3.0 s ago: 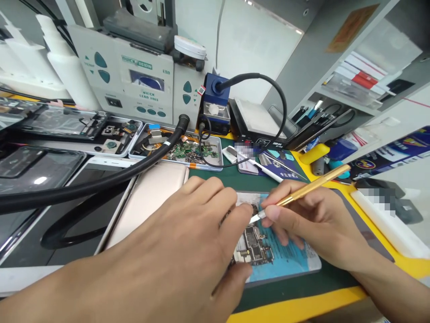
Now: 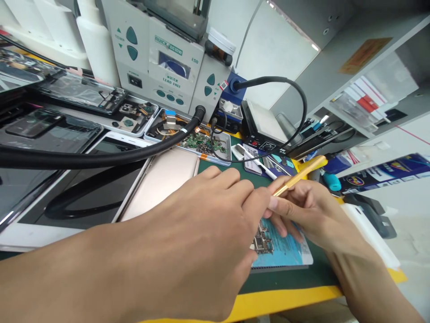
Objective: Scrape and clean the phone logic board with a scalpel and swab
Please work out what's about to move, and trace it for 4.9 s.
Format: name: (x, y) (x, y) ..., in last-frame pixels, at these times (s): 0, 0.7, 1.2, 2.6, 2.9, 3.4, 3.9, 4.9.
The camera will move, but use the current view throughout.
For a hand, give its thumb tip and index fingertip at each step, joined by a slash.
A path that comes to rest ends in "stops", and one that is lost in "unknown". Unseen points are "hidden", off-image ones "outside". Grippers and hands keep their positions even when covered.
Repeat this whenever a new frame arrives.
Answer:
gold-handled scalpel: (294, 180) (291, 179) (282, 172) (326, 215) (304, 190) (284, 175) (286, 177) (289, 183)
left hand: (253, 246)/(257, 219) (253, 244)/(252, 226) (253, 247)/(254, 218) (256, 247)/(251, 228) (255, 247)/(253, 227) (253, 246)/(253, 218) stops
right hand: (260, 209)/(266, 208) (259, 207)/(268, 214) (259, 205)/(262, 208) (267, 222)/(272, 221) (262, 219)/(268, 211) (255, 207)/(263, 214) (258, 207)/(263, 209) (283, 166)/(278, 184)

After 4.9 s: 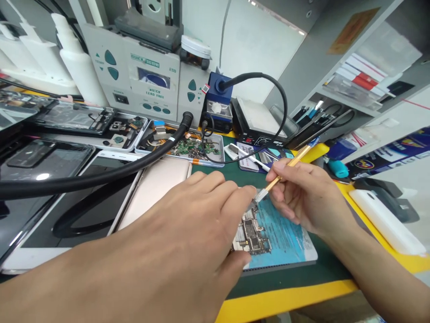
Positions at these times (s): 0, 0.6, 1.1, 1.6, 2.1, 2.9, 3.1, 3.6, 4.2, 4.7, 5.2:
gold-handled scalpel: (278, 179) (282, 179) (280, 179) (287, 182) (271, 172) (285, 182) (290, 187) (321, 218) (313, 264) (324, 252) (299, 201)
left hand: (243, 243)/(246, 220) (240, 238)/(261, 203) (242, 243)/(251, 212) (244, 242)/(250, 210) (245, 243)/(248, 214) (242, 245)/(251, 216) (243, 243)/(250, 218) (241, 243)/(248, 217) (243, 241)/(249, 215) (244, 246)/(247, 218) (244, 246)/(245, 226)
right hand: (269, 163)/(268, 181) (274, 167)/(270, 187) (270, 171)/(268, 189) (274, 175)/(266, 196) (257, 171)/(263, 193) (270, 176)/(270, 194) (276, 184)/(274, 201) (287, 212)/(281, 217) (295, 244)/(277, 246) (292, 235)/(280, 239) (281, 205)/(273, 205)

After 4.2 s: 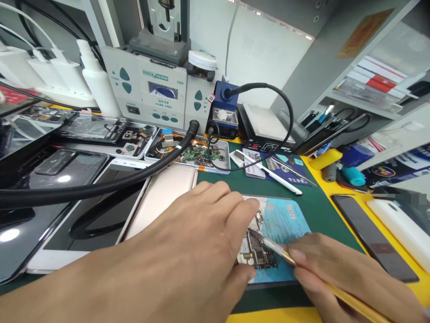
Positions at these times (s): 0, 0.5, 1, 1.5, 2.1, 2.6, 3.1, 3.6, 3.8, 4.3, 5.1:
gold-handled scalpel: (322, 284) (335, 272) (307, 213) (279, 186) (278, 186) (303, 201) (330, 225) (346, 251) (323, 212) (273, 180) (300, 197)
left hand: (248, 253)/(254, 226) (249, 258)/(252, 229) (249, 259)/(249, 238) (250, 260)/(253, 227) (251, 257)/(254, 223) (250, 258)/(253, 229) (249, 255)/(254, 228) (248, 255)/(255, 226) (247, 258)/(251, 236) (251, 261)/(251, 229) (247, 260)/(240, 243)
right hand: (303, 260)/(284, 261) (299, 251)/(286, 254) (288, 216)/(279, 216) (265, 197)/(270, 212) (262, 196)/(268, 212) (276, 210)/(277, 218) (283, 228)/(285, 230) (283, 237)/(282, 243) (279, 217)/(282, 237) (254, 195)/(266, 206) (257, 215)/(263, 228)

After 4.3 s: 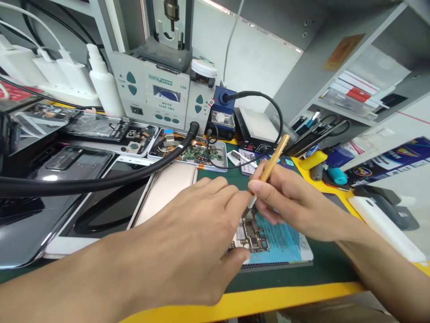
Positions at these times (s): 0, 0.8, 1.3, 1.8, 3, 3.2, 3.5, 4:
gold-handled scalpel: (266, 174) (287, 187) (287, 187) (262, 172) (260, 170) (282, 183) (290, 180) (282, 174)
left hand: (247, 244)/(247, 217) (244, 244)/(237, 230) (244, 243)/(239, 229) (247, 244)/(243, 219) (245, 242)/(244, 217) (245, 244)/(240, 229) (244, 244)/(238, 229) (245, 242)/(242, 224)
right hand: (250, 186)/(260, 198) (252, 203)/(258, 214) (252, 204)/(257, 216) (247, 184)/(253, 195) (244, 185)/(253, 194) (253, 201)/(258, 210) (260, 196)/(265, 210) (260, 182)/(267, 201)

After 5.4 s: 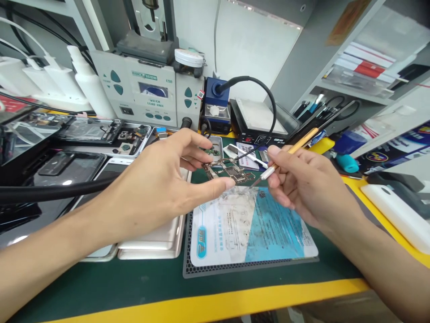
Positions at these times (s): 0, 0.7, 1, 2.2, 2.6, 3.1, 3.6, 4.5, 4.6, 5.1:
gold-handled scalpel: (286, 156) (294, 153) (293, 154) (326, 163) (302, 168) (297, 169) (304, 175) (295, 205) stops
phone logic board: (228, 172) (227, 149) (228, 152) (241, 207) stops
left hand: (231, 186)/(213, 151) (222, 128)/(219, 157) (217, 125)/(220, 160) (237, 230)/(238, 196) (238, 230)/(239, 199) (236, 229)/(240, 200) (237, 229)/(227, 212) (237, 228)/(229, 209) (236, 227)/(229, 209) (237, 231)/(229, 211)
right hand: (265, 145)/(276, 168) (274, 137)/(279, 170) (275, 137)/(279, 170) (286, 158)/(289, 189) (268, 170)/(273, 199) (262, 175)/(269, 207) (263, 182)/(268, 207) (261, 205)/(256, 211) stops

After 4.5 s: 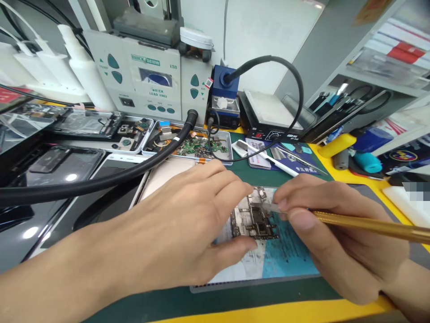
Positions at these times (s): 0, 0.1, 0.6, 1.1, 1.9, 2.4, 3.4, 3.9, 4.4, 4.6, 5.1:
gold-handled scalpel: (339, 221) (339, 222) (340, 222) (360, 187) (381, 206) (381, 156) (362, 148) (363, 145) (370, 144) (367, 144) (385, 139)
phone logic board: (253, 214) (253, 215) (254, 215) (258, 216) (265, 217) (239, 160) (228, 144) (231, 152) (234, 160) (241, 179) (248, 189)
left hand: (252, 238)/(241, 216) (251, 237)/(243, 215) (253, 242)/(242, 218) (240, 232)/(265, 196) (246, 230)/(279, 195) (226, 186)/(228, 114) (215, 165)/(214, 105) unknown
right hand: (286, 215)/(282, 224) (284, 216)/(279, 225) (284, 216)/(281, 223) (338, 177)/(330, 193) (338, 198)/(329, 216) (341, 151)/(339, 169) (328, 138)/(332, 156) (334, 131)/(334, 159) (333, 130)/(337, 159) (331, 132)/(337, 158) (341, 133)/(349, 156)

